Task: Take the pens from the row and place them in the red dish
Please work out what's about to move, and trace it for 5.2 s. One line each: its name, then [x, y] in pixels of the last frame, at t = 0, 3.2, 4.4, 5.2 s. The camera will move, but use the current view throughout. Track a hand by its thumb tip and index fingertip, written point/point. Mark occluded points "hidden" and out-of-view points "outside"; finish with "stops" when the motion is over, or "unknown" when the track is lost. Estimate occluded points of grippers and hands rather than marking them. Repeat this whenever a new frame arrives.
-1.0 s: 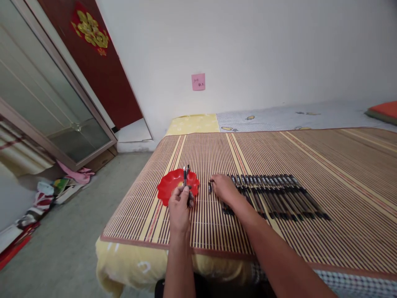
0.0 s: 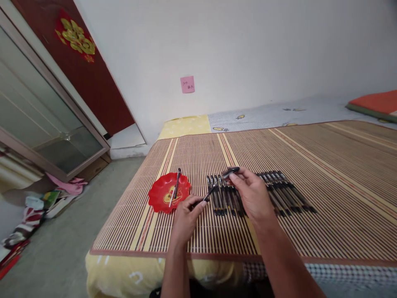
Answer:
black gel pen: [208, 196] [176, 183] stops
black gel pen: [212, 199] [212, 199] [206, 195] [201, 186]
left hand: [206, 202]/[208, 202] [172, 180]/[171, 182] [207, 202]/[204, 193] [208, 192]/[204, 190]
right hand: [229, 174]/[228, 171] [227, 177]/[224, 177] [250, 166]/[246, 167] [251, 166]/[247, 166]

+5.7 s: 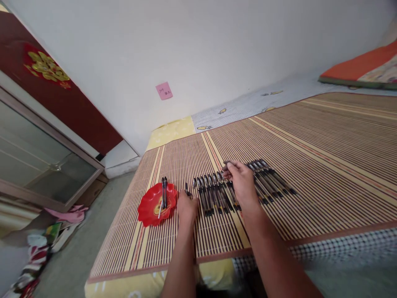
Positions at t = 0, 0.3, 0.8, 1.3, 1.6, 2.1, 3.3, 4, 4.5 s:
black gel pen: [187, 191] [193, 190] [189, 193] [186, 198] [183, 198] [183, 201] [196, 199] [196, 198] [192, 207]
left hand: [194, 197]/[190, 194] [199, 196]/[194, 195] [192, 201]/[190, 201] [194, 204]/[193, 206] [196, 201]/[194, 203] [196, 200]/[198, 199] [197, 200]/[204, 201] [197, 201]/[200, 205] [194, 201]/[197, 202]
right hand: [227, 163]/[225, 163] [227, 163]/[225, 163] [227, 163]/[225, 163] [210, 183]/[207, 184] [201, 186]/[198, 186] [192, 193]/[193, 194] [217, 166]/[217, 166] [202, 181]/[198, 179] [196, 189]/[195, 190]

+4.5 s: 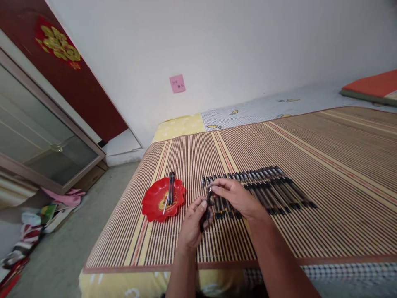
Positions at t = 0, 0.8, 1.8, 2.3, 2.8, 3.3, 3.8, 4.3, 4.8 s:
black gel pen: [207, 207] [207, 207] [207, 208] [207, 208] [207, 208] [208, 206] [199, 194] [196, 181] [196, 187]
left hand: [208, 201]/[208, 202] [208, 201]/[209, 202] [209, 201]/[209, 203] [209, 201]/[209, 204] [209, 201]/[209, 203] [210, 200]/[210, 202] [206, 198]/[203, 199] [203, 185]/[200, 184] [207, 187]/[205, 191]
right hand: [211, 189]/[209, 190] [212, 189]/[208, 188] [211, 188]/[208, 188] [211, 188]/[209, 189] [211, 188]/[211, 190] [212, 187]/[211, 190] [217, 178]/[215, 179] [229, 171]/[227, 173] [228, 172]/[225, 174]

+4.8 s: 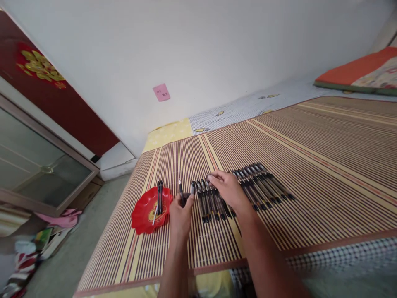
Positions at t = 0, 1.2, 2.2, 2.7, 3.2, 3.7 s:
black gel pen: [181, 195] [191, 200] [146, 196] [152, 196] stops
left hand: [192, 194]/[191, 197] [202, 204]/[203, 206] [153, 198]/[153, 198] [158, 192]/[154, 196] stops
right hand: [208, 177]/[206, 179] [199, 185]/[199, 185] [204, 181]/[204, 183] stops

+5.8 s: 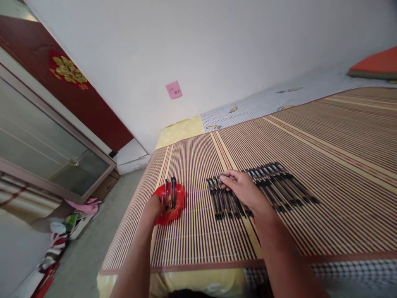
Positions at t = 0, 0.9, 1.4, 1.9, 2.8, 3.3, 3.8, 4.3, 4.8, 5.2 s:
black gel pen: [212, 199] [212, 199] [212, 199] [206, 197] [207, 193] [207, 193] [199, 194] [197, 199] [201, 202] [205, 203]
left hand: [166, 203]/[161, 203] [166, 194]/[166, 196] [209, 198]/[206, 197] [205, 205]/[202, 200] [212, 201]/[209, 199] [211, 202]/[210, 203] [212, 200]/[208, 204] [212, 204]/[209, 209] [201, 199]/[206, 210] [207, 201]/[212, 205]
right hand: [220, 177]/[218, 178] [231, 166]/[230, 168] [243, 161]/[242, 163] [246, 160]/[244, 162] [244, 160]/[243, 162] [245, 159]/[244, 161] [221, 173]/[218, 175] [208, 186]/[209, 189] [215, 179]/[215, 180] [233, 164]/[234, 165]

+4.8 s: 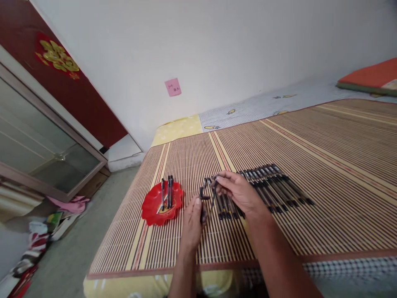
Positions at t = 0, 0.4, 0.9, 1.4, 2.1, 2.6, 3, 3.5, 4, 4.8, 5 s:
black gel pen: [202, 201] [206, 203] [209, 203] [211, 202] [213, 200] [210, 204] [213, 209] stops
left hand: [201, 199]/[205, 210] [206, 201]/[211, 204] [209, 202]/[214, 206] [212, 204]/[215, 205] [211, 202]/[212, 214] [211, 201]/[211, 207] [211, 203]/[216, 210] [213, 203]/[217, 209] stops
right hand: [216, 178]/[216, 179] [235, 163]/[236, 165] [236, 163]/[236, 164] [235, 163]/[234, 163] [218, 175]/[216, 175] [211, 186]/[208, 187] [211, 187]/[208, 188] [213, 182]/[207, 184] [214, 182]/[209, 183] [213, 184]/[211, 186] [212, 187]/[210, 187]

